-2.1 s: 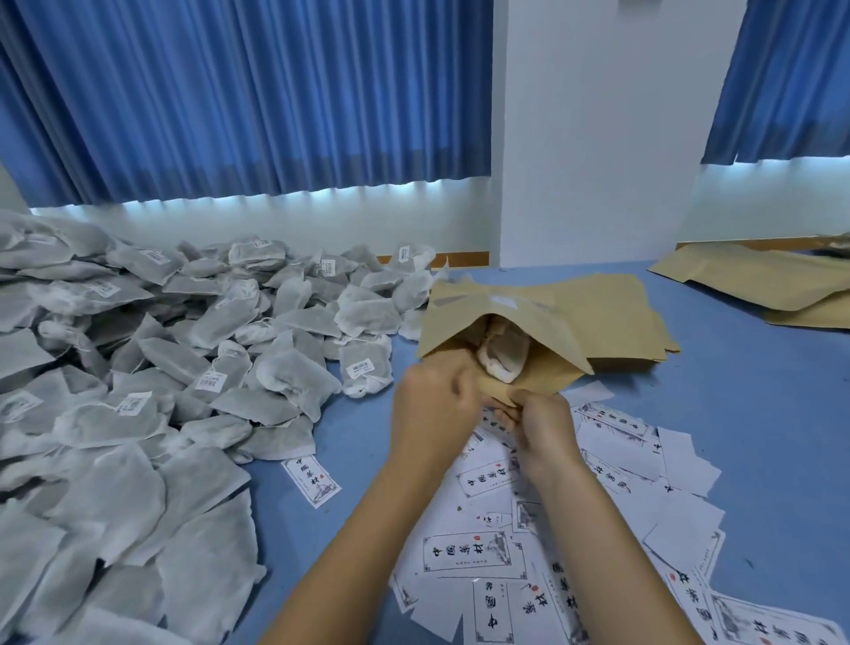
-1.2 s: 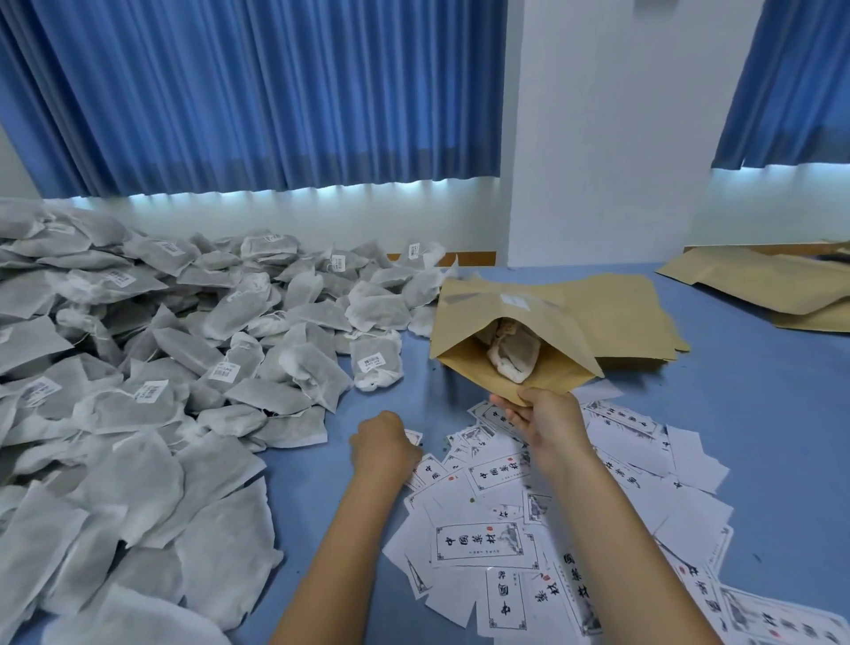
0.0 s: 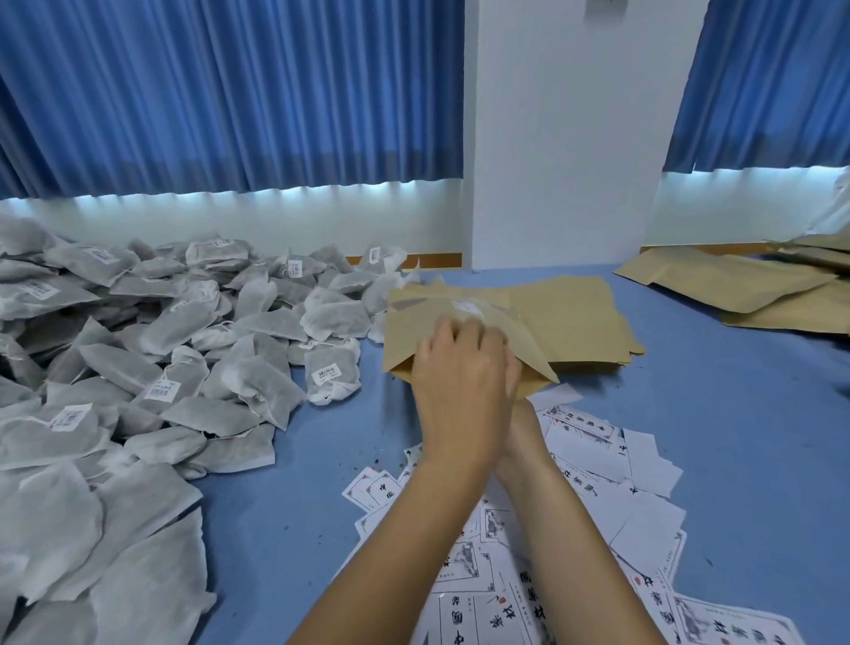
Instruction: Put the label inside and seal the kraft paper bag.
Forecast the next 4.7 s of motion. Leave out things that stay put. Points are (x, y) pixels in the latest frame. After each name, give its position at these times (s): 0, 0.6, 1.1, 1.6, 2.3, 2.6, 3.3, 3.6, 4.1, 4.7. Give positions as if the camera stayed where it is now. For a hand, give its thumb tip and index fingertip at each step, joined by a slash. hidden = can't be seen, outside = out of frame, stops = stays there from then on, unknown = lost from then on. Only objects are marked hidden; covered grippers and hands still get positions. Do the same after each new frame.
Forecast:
kraft paper bag: (465, 326) (467, 345) (447, 355) (452, 353) (455, 356) (457, 355) (453, 355) (453, 355) (462, 357) (487, 352)
left hand: (489, 357)/(491, 362) (502, 425)/(506, 451) (426, 388)/(428, 392) (428, 385)/(433, 390) (433, 385)/(439, 386) (436, 385)/(443, 386) (443, 388)/(459, 389) (443, 391)/(454, 387) (449, 393)/(457, 394) (453, 395)/(457, 412)
right hand: (482, 396)/(477, 396) (514, 371)/(495, 379) (524, 380)/(525, 388) (506, 380)/(507, 385) (488, 383)/(493, 380) (487, 389)/(492, 385) (505, 388)/(513, 389) (488, 389)/(497, 385) (483, 392)/(496, 383) (453, 400)/(458, 397)

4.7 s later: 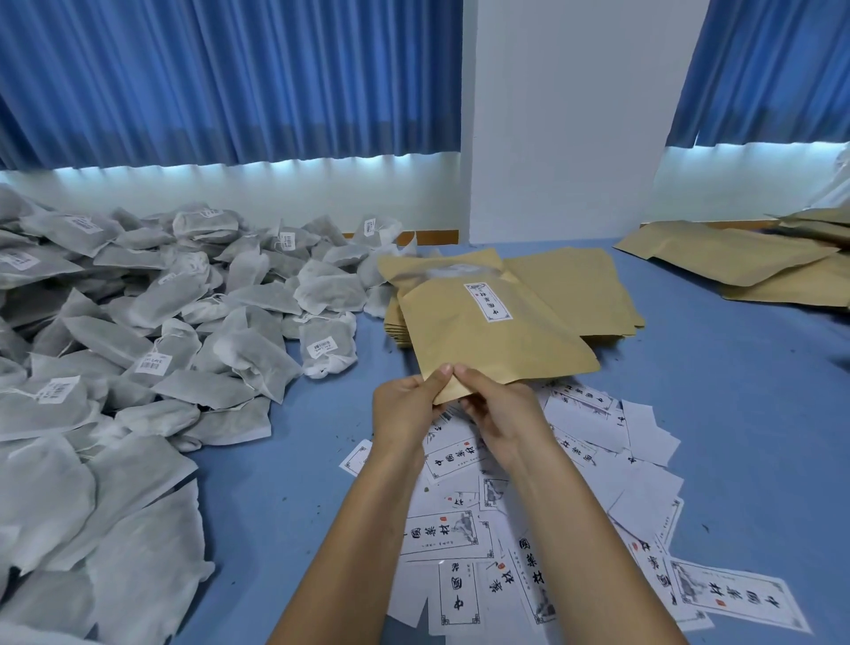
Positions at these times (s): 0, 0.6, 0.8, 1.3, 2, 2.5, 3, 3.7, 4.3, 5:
kraft paper bag: (487, 323) (495, 323) (495, 323) (487, 320) (477, 321) (474, 320) (478, 321) (445, 319) (442, 311) (769, 316)
left hand: (452, 367)/(456, 384) (448, 363)/(447, 388) (448, 363)/(448, 385) (436, 358)/(433, 386) (420, 357)/(418, 380) (416, 359)/(414, 382) (414, 356)/(414, 374) (403, 350)/(397, 349) (422, 353)/(428, 355) (818, 341)/(831, 344)
right hand: (452, 371)/(457, 369) (475, 368)/(486, 366) (478, 366)/(489, 361) (496, 358)/(507, 352) (505, 360)/(519, 356) (496, 363)/(513, 359) (506, 362)/(522, 356) (514, 361)/(519, 365) (490, 356)/(489, 329) outside

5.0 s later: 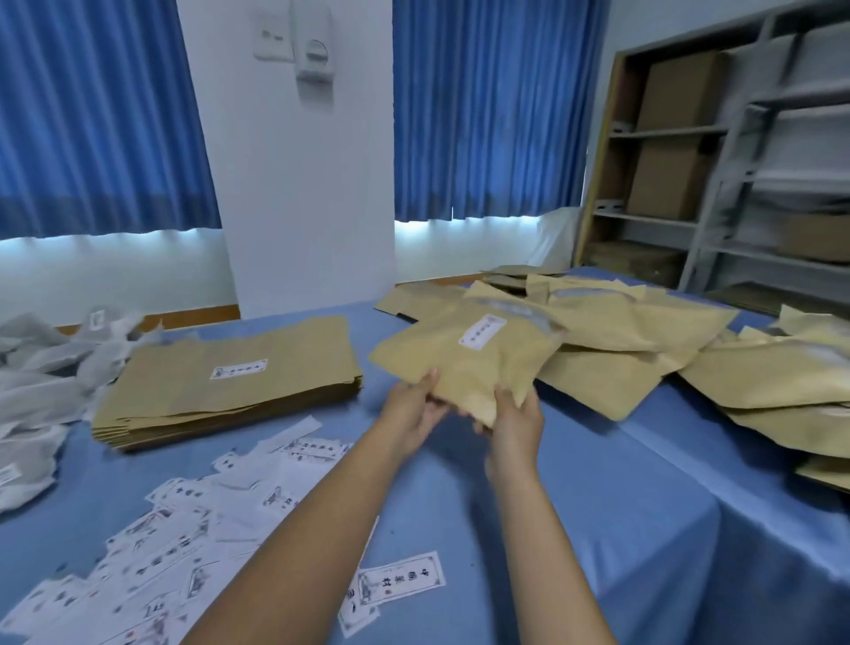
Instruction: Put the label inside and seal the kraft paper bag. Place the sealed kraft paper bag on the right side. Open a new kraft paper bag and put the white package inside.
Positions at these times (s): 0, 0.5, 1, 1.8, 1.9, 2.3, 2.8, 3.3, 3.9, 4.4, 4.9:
kraft paper bag: (236, 372) (237, 371) (195, 383) (94, 413) (88, 414) (100, 417) (105, 417) (107, 425) (25, 387) (87, 385) (88, 390)
white sachet package: (24, 468) (24, 468) (24, 468) (24, 468) (24, 468) (24, 468) (24, 468) (24, 468) (24, 468) (27, 481) (64, 494)
left hand: (438, 368)/(449, 368) (329, 399)/(322, 355) (187, 448)/(214, 426) (175, 467)/(178, 454) (168, 468)/(178, 459) (170, 475)/(189, 466) (154, 453)/(147, 468) (139, 475)/(175, 439) (64, 432)/(90, 399) outside (79, 479)/(33, 461)
right hand: (497, 382)/(497, 367) (400, 431)/(398, 427) (286, 392)/(278, 390) (183, 463)/(174, 461) (180, 465)/(170, 466) (187, 471)/(168, 475) (181, 456)/(159, 463) (185, 463)/(172, 459) (213, 425)/(200, 414) (222, 419)/(221, 412) (223, 427)/(213, 422)

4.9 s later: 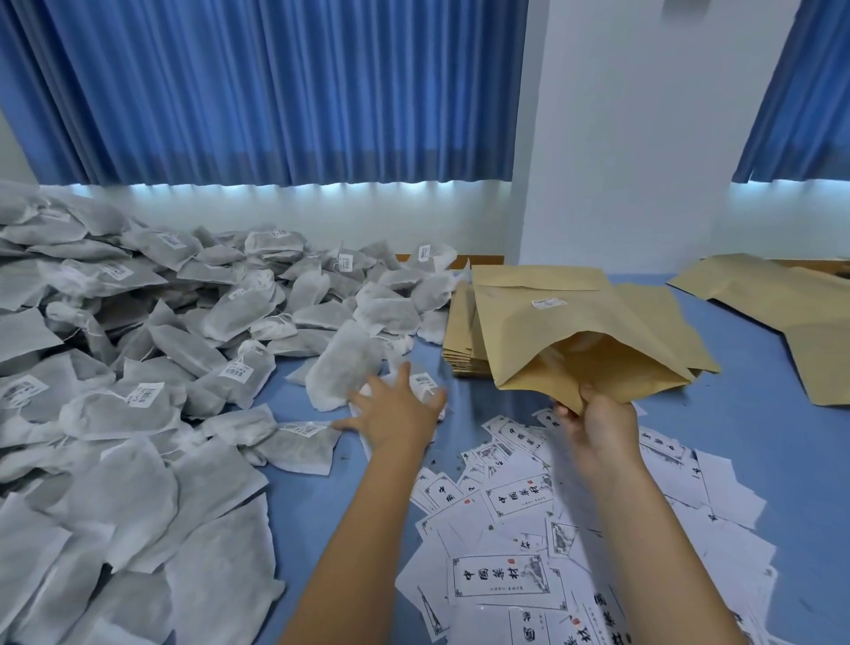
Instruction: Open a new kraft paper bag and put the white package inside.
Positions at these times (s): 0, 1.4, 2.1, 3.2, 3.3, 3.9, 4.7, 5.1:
kraft paper bag: (571, 328) (518, 315) (540, 333) (550, 334) (559, 331) (540, 326) (542, 342) (546, 345)
white sachet package: (414, 395) (547, 375) (542, 352) hidden hidden hidden hidden hidden
white sachet package: (343, 366) (343, 366) (349, 352) (549, 348) (558, 345) hidden hidden hidden
white sachet package: (300, 447) (300, 447) (300, 447) (453, 420) (459, 402) (581, 387) (567, 368) (571, 369)
left hand: (439, 390)/(407, 364) (532, 342)/(513, 337) (381, 357)/(364, 334) (445, 423)/(436, 402) (446, 410)/(448, 381) (555, 361)/(547, 351) (498, 507)/(477, 472) (505, 475)/(499, 442)
right hand: (576, 388)/(575, 380) (520, 394)/(512, 382) (542, 395)/(541, 384) (553, 389)/(548, 376) (562, 386)/(556, 377) (546, 399)/(547, 399) (544, 393)/(540, 388) (547, 395)/(544, 388)

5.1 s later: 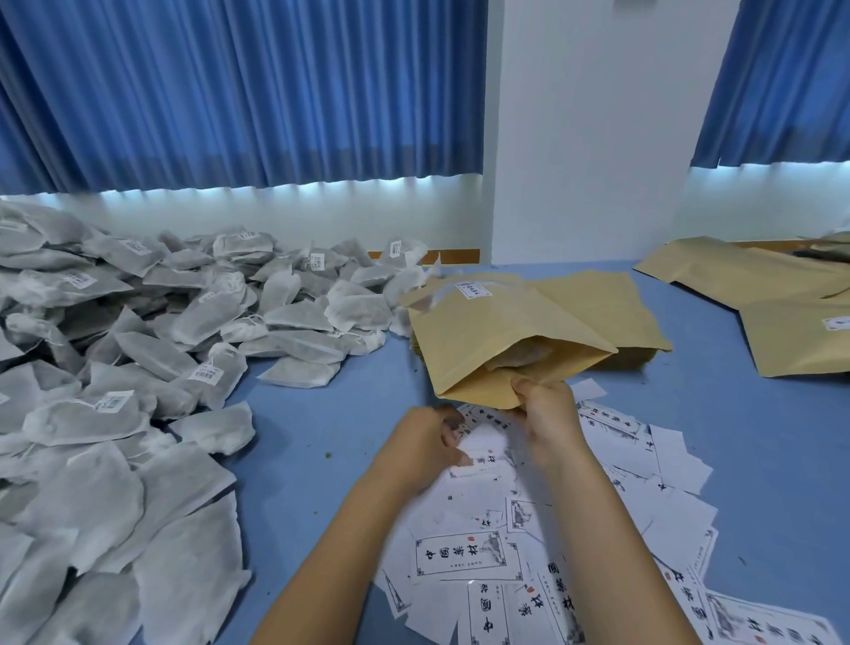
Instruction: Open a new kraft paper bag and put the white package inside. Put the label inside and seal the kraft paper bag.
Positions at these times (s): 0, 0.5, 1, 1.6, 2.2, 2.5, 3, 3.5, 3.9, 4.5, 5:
kraft paper bag: (505, 332) (504, 330) (494, 323) (489, 332) (487, 331) (485, 337) (514, 338) (481, 348) (447, 344) (458, 344) (466, 346)
white printed label: (478, 465) (496, 409) (530, 357) (527, 384) hidden hidden hidden hidden hidden hidden hidden
left hand: (469, 459)/(464, 428) (480, 417)/(475, 438) (490, 357)/(484, 348) (483, 389)/(494, 383) (495, 386)/(511, 373) (511, 388)/(523, 365) (543, 389)/(547, 416) (461, 384)/(457, 386) (426, 370)/(427, 381) (440, 381)/(437, 387) (452, 383)/(450, 386)
right hand: (507, 381)/(504, 374) (519, 391)/(515, 391) (500, 393)/(490, 382) (506, 406)/(511, 392) (501, 401)/(512, 393) (496, 398)/(491, 383) (546, 368)/(528, 373) (538, 388)/(535, 390) (513, 394)/(509, 402) (513, 396)/(512, 404) (509, 400)/(517, 400)

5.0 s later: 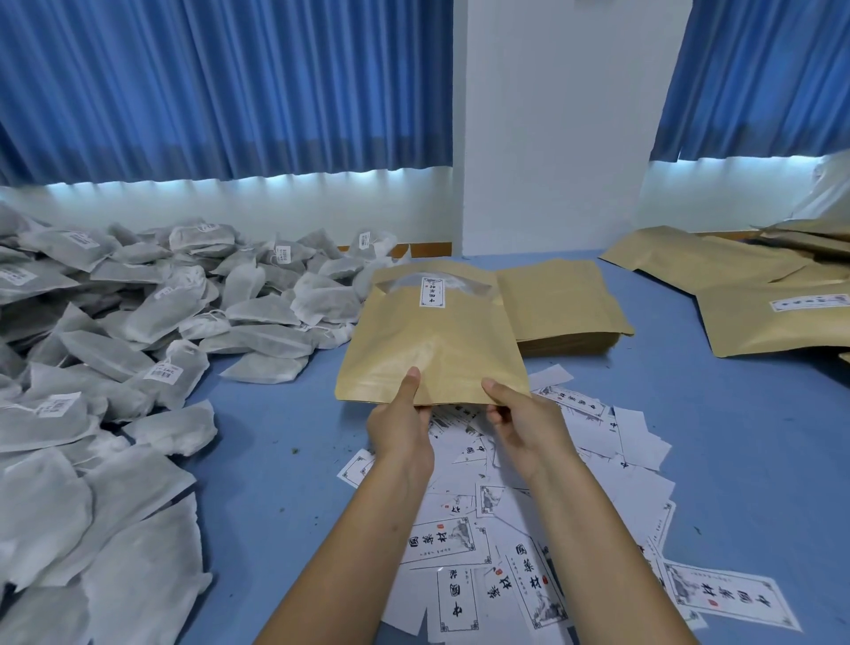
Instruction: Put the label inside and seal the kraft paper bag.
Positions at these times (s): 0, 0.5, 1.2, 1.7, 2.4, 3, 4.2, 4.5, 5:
kraft paper bag: (433, 335) (445, 334) (488, 332) (496, 336) (497, 336) (493, 338) (475, 333) (468, 336) (517, 321)
left hand: (420, 372)/(418, 376) (426, 368)/(423, 374) (454, 381)/(457, 390) (467, 386)/(471, 402) (448, 376)/(451, 390) (441, 372)/(444, 383) (424, 364)/(425, 372) (443, 373)/(429, 371) (507, 378)/(497, 356)
right hand: (477, 387)/(484, 387) (488, 380)/(496, 381) (490, 367)/(491, 360) (467, 389)/(471, 382) (482, 379)/(493, 381) (500, 375)/(517, 375) (529, 374)/(539, 377) (526, 382)/(530, 382) (585, 411)/(586, 376)

